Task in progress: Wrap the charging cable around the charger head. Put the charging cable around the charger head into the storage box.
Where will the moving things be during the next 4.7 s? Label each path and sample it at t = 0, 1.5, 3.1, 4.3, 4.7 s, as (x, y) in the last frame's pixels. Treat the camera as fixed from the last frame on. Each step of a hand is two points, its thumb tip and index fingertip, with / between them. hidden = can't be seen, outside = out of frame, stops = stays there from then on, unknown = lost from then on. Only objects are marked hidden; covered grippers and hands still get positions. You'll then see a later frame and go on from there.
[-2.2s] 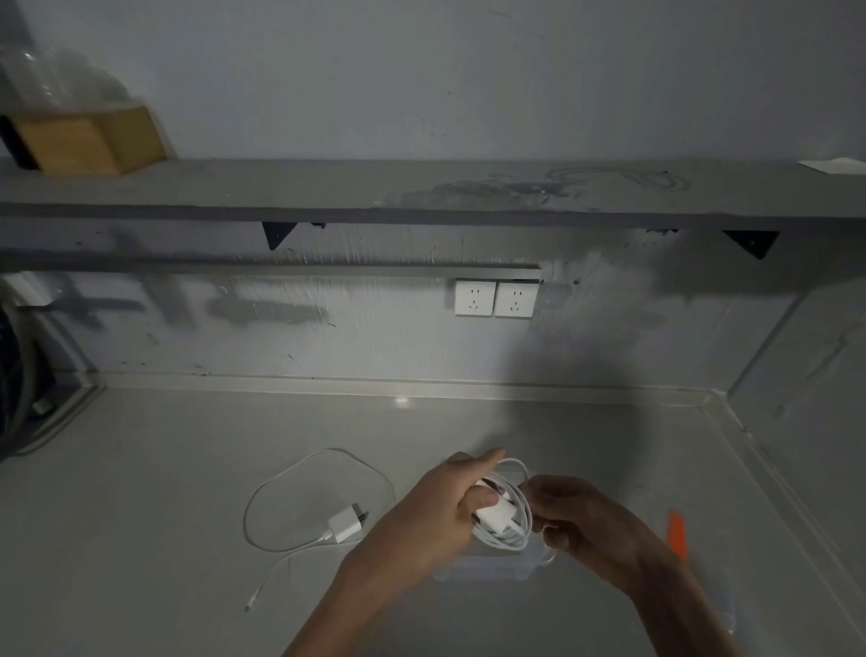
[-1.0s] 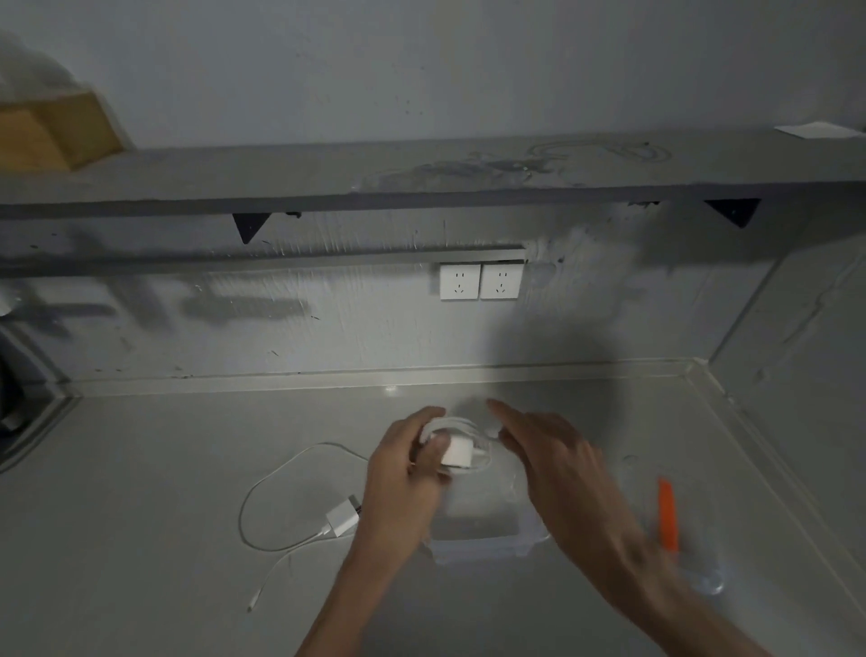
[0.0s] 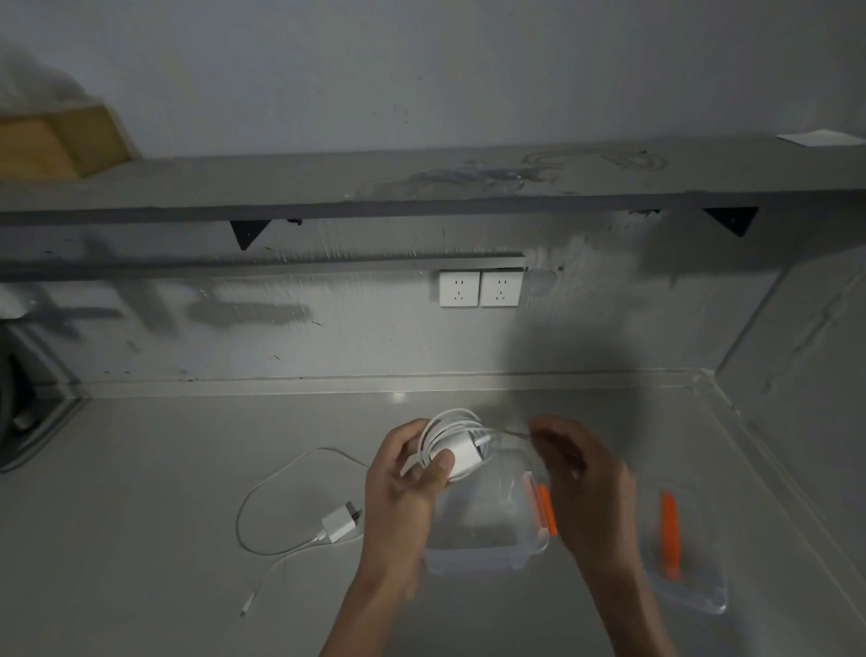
small white charger with cable: (459, 451) (447, 473) (447, 511) stops
left hand: (449, 459)/(443, 427) (456, 475)/(456, 452) (415, 530)/(414, 476) (381, 515)/(383, 510) (350, 586)/(336, 529)
right hand: (537, 441)/(528, 429) (514, 455)/(496, 452) (445, 513)/(444, 522) (471, 506)/(468, 510) (372, 488)/(360, 485)

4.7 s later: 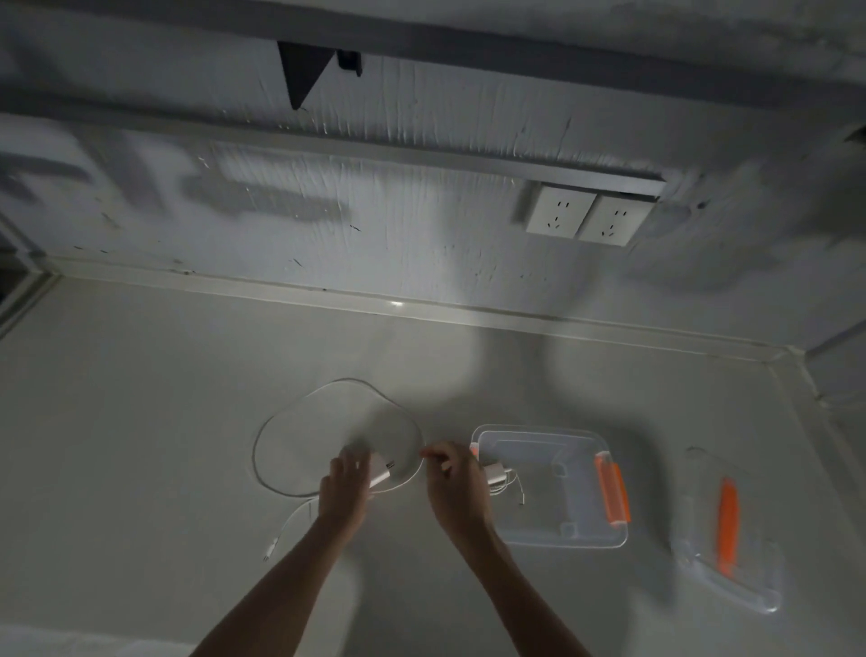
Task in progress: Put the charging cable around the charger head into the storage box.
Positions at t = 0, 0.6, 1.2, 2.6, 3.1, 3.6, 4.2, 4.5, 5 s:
large white charger with cable: (375, 471) (267, 467) (227, 14) hidden hidden hidden hidden outside outside
left hand: (384, 537)/(367, 472) (278, 466)/(291, 459) (266, 121)/outside outside unknown
right hand: (432, 459)/(417, 454) (324, 439)/(290, 438) (400, 529)/(390, 535) unknown

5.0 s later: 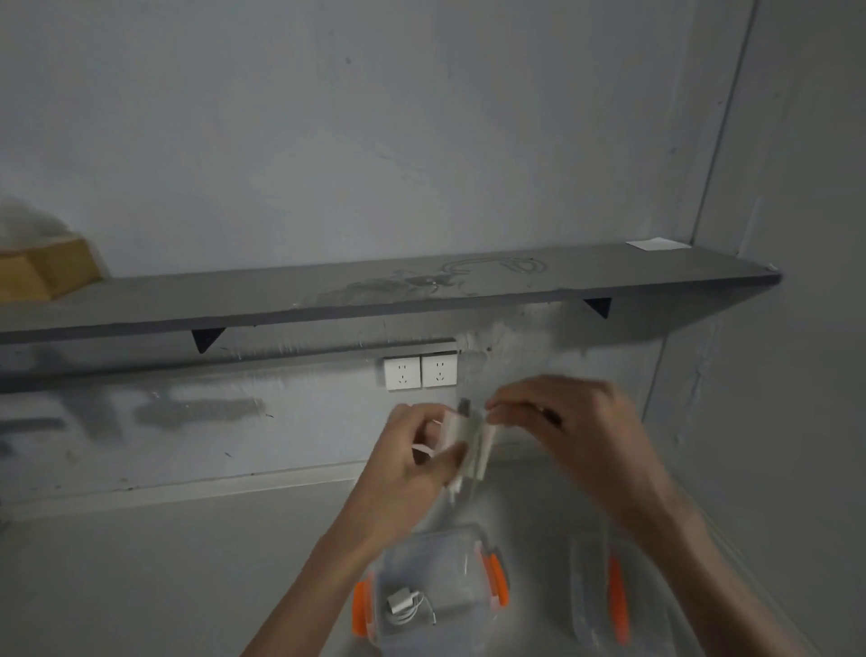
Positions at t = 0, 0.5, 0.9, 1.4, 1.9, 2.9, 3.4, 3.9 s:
large white charger with cable: (467, 446) (440, 396) (433, 460) (488, 496) (463, 483) (448, 507) (438, 506) (381, 504)
left hand: (465, 447)/(463, 420) (444, 418)/(453, 405) (431, 463)/(427, 447) (474, 519)/(493, 461) (440, 487)/(452, 439) (434, 464)/(454, 458) (434, 488)/(436, 457) (374, 491)/(374, 463)
right hand: (493, 408)/(489, 406) (457, 468)/(443, 492) (455, 530)/(442, 510) (499, 440)/(485, 453) (476, 528)/(451, 472) (480, 496)/(474, 484) (461, 516)/(448, 518) (418, 552)/(413, 503)

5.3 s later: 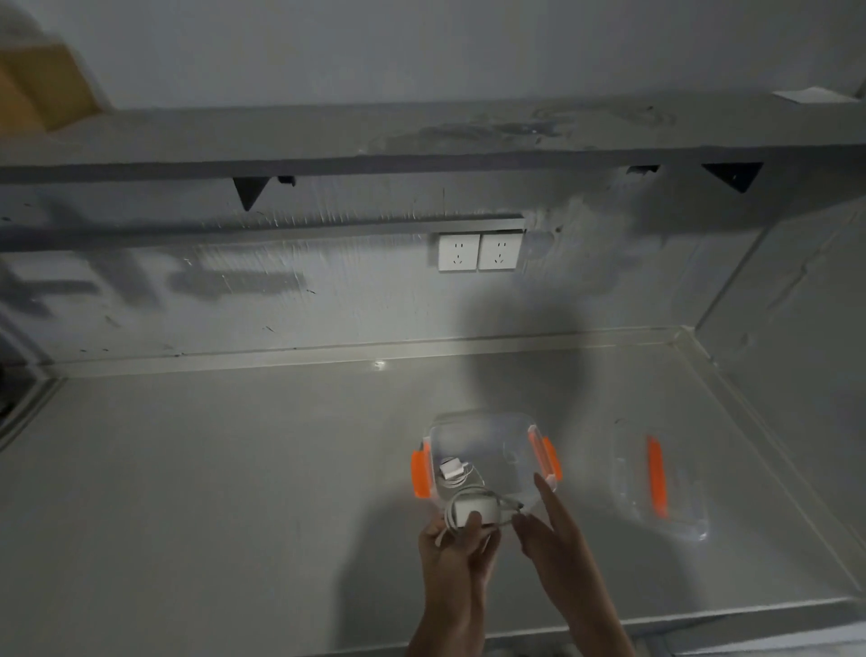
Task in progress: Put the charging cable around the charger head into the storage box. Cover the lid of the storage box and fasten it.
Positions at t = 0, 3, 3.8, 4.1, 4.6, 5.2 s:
large white charger with cable: (478, 511) (492, 464) stops
clear lid with orange handle: (658, 477) (658, 477) (659, 474) (650, 479) (636, 438) (527, 452)
left hand: (488, 524)/(482, 516) (484, 447)/(490, 437) (621, 480)/(626, 483) (610, 484)/(615, 487) (616, 448)/(601, 441) (483, 447)/(465, 420)
right hand: (507, 522)/(524, 479) (524, 451)/(515, 445) (697, 515)/(710, 507) (681, 519)/(698, 518) (637, 468)/(646, 473) (589, 468)/(587, 451)

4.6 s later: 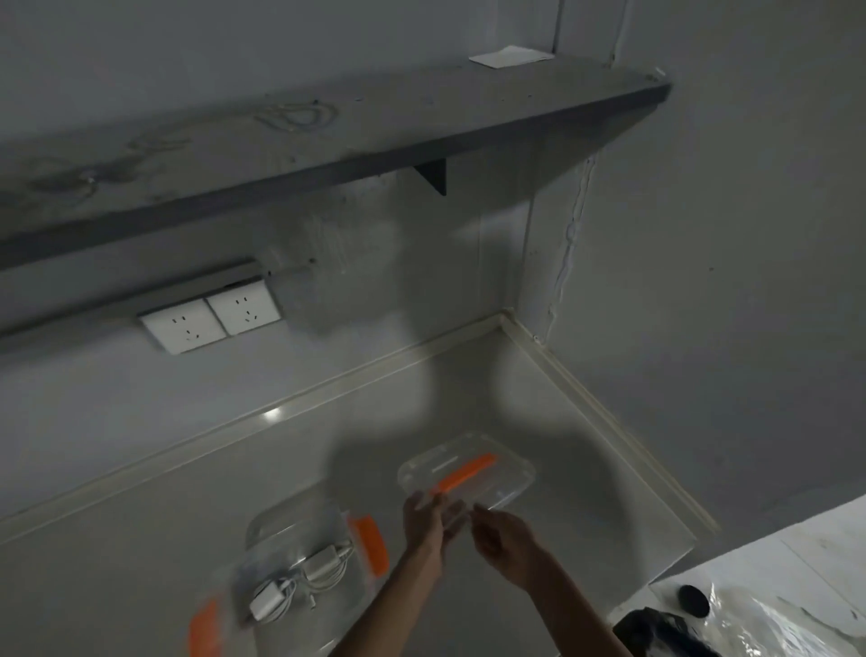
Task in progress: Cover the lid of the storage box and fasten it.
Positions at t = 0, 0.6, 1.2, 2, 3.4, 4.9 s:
clear lid with orange handle: (465, 474) (312, 578) (234, 655) (251, 583) (245, 574) (243, 579)
left hand: (445, 498)/(433, 490) (249, 612)/(224, 575) outside/(167, 621) (192, 656)/(190, 610) (215, 602)/(190, 589) (204, 620)/(167, 603)
right hand: (469, 517)/(477, 522) (406, 557)/(402, 532) (352, 613)/(367, 583) (339, 558)/(344, 529) (296, 546)/(307, 501) (309, 560)/(342, 545)

